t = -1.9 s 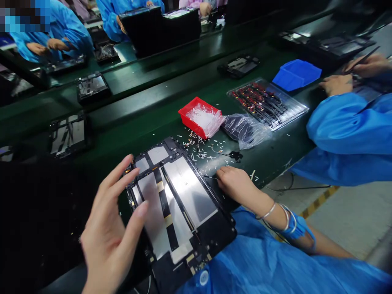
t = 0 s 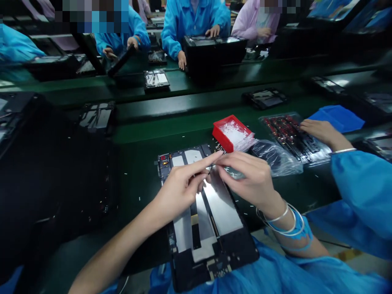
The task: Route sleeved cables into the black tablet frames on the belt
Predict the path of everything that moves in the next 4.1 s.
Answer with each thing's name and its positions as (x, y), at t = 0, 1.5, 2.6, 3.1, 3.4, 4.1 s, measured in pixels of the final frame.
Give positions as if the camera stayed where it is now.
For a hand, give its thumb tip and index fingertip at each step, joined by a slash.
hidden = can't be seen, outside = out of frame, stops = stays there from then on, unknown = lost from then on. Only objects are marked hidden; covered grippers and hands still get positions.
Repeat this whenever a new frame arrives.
black sleeved cable: (213, 166) (181, 189) (170, 203) (171, 201) (170, 199) (171, 189)
left hand: (203, 175)/(220, 152) (168, 208)/(175, 203) (150, 228)/(165, 211) (151, 226)/(165, 210) (155, 226)/(167, 213) (170, 237)/(176, 209)
right hand: (221, 161)/(215, 166) (174, 196)/(187, 192) (173, 194)/(175, 197) (164, 188)/(175, 189) (165, 186)/(174, 185) (171, 181)/(176, 183)

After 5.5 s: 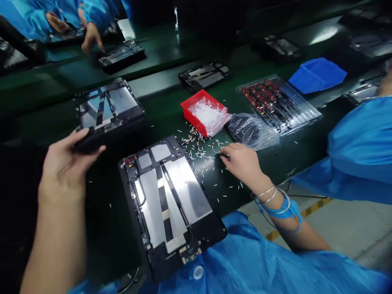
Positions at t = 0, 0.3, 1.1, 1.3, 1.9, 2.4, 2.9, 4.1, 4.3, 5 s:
black tablet frame: (110, 110) (106, 110) (84, 107) stops
black sleeved cable: (219, 155) (219, 148) (190, 160) (191, 159) (180, 165) (176, 165) (173, 173) (176, 216) (172, 219) (176, 221)
right hand: (223, 154)/(222, 155) (227, 153)/(224, 157) (192, 156)/(192, 158) (192, 156)/(192, 159) (193, 153)/(187, 155) (186, 153)/(182, 158) (174, 178)/(173, 183) (243, 167)/(243, 170) (203, 191)/(203, 195) (190, 203)/(187, 209)

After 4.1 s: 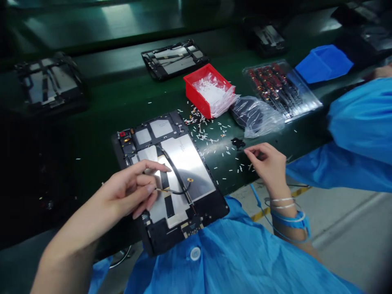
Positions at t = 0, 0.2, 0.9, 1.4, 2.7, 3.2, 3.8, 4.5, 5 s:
black sleeved cable: (179, 192) (175, 195) (179, 198) (181, 200) (188, 210) (187, 209) (185, 212) (175, 223) (148, 208)
left hand: (161, 181)/(168, 171) (158, 189)/(164, 175) (164, 198)/(170, 175) (165, 200)/(170, 175) (171, 216)/(175, 191) (172, 214)/(174, 189) (171, 213)/(175, 192) (183, 241)/(171, 198) (145, 212)/(153, 222)
right hand: (245, 150)/(244, 153) (209, 168)/(208, 172) (193, 181)/(191, 186) (203, 190)/(192, 187) (214, 193)/(194, 197) (211, 200)/(200, 199) (208, 202)/(199, 202) (185, 209)/(185, 218) (140, 204)/(156, 197)

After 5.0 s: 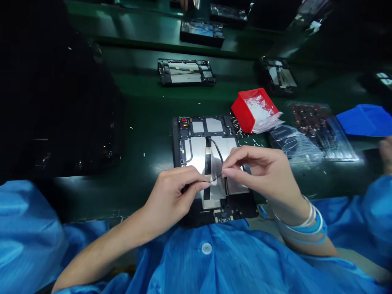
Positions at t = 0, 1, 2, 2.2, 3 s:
black sleeved cable: (215, 179) (190, 159) (192, 149) (191, 147) (191, 157)
left hand: (209, 182)/(212, 192) (165, 175)/(182, 166) (188, 183)/(192, 165) (187, 181)/(192, 165) (190, 161)/(195, 147)
right hand: (218, 171)/(225, 172) (187, 146)/(195, 151) (192, 144)/(197, 146) (192, 141)/(194, 142) (222, 131)/(222, 124)

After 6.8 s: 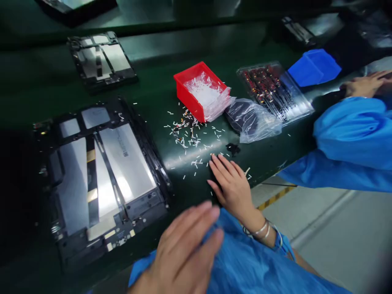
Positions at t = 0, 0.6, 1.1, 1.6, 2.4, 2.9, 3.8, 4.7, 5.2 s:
pile of small cables and white strips: (189, 129) (189, 129) (189, 129) (189, 129) (189, 129) (189, 129) (189, 136) (208, 155) (208, 155)
right hand: (212, 179)/(209, 163) (239, 161)/(234, 161) (222, 165)/(221, 167) (218, 170)/(211, 168) (222, 173)/(210, 166) (212, 162)/(200, 153) (188, 144)/(178, 133) (243, 159)/(238, 157) (238, 159)/(239, 164)

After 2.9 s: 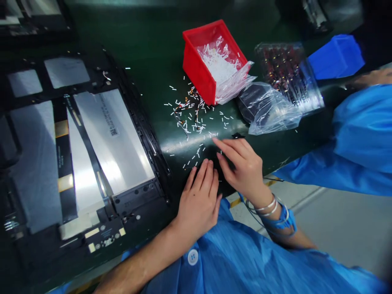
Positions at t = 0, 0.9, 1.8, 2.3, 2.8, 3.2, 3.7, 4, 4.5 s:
pile of small cables and white strips: (191, 110) (192, 119) (212, 144) stops
left hand: (221, 192)/(217, 170) (219, 192)/(216, 175) (236, 186)/(230, 162) (233, 187)/(231, 166) stops
right hand: (218, 152)/(205, 140) (191, 128)/(180, 114) (250, 151)/(245, 149) (244, 151)/(244, 156) (246, 149)/(244, 152) (250, 150)/(250, 154) (232, 152)/(230, 156) (232, 157)/(224, 156) (236, 158)/(227, 153)

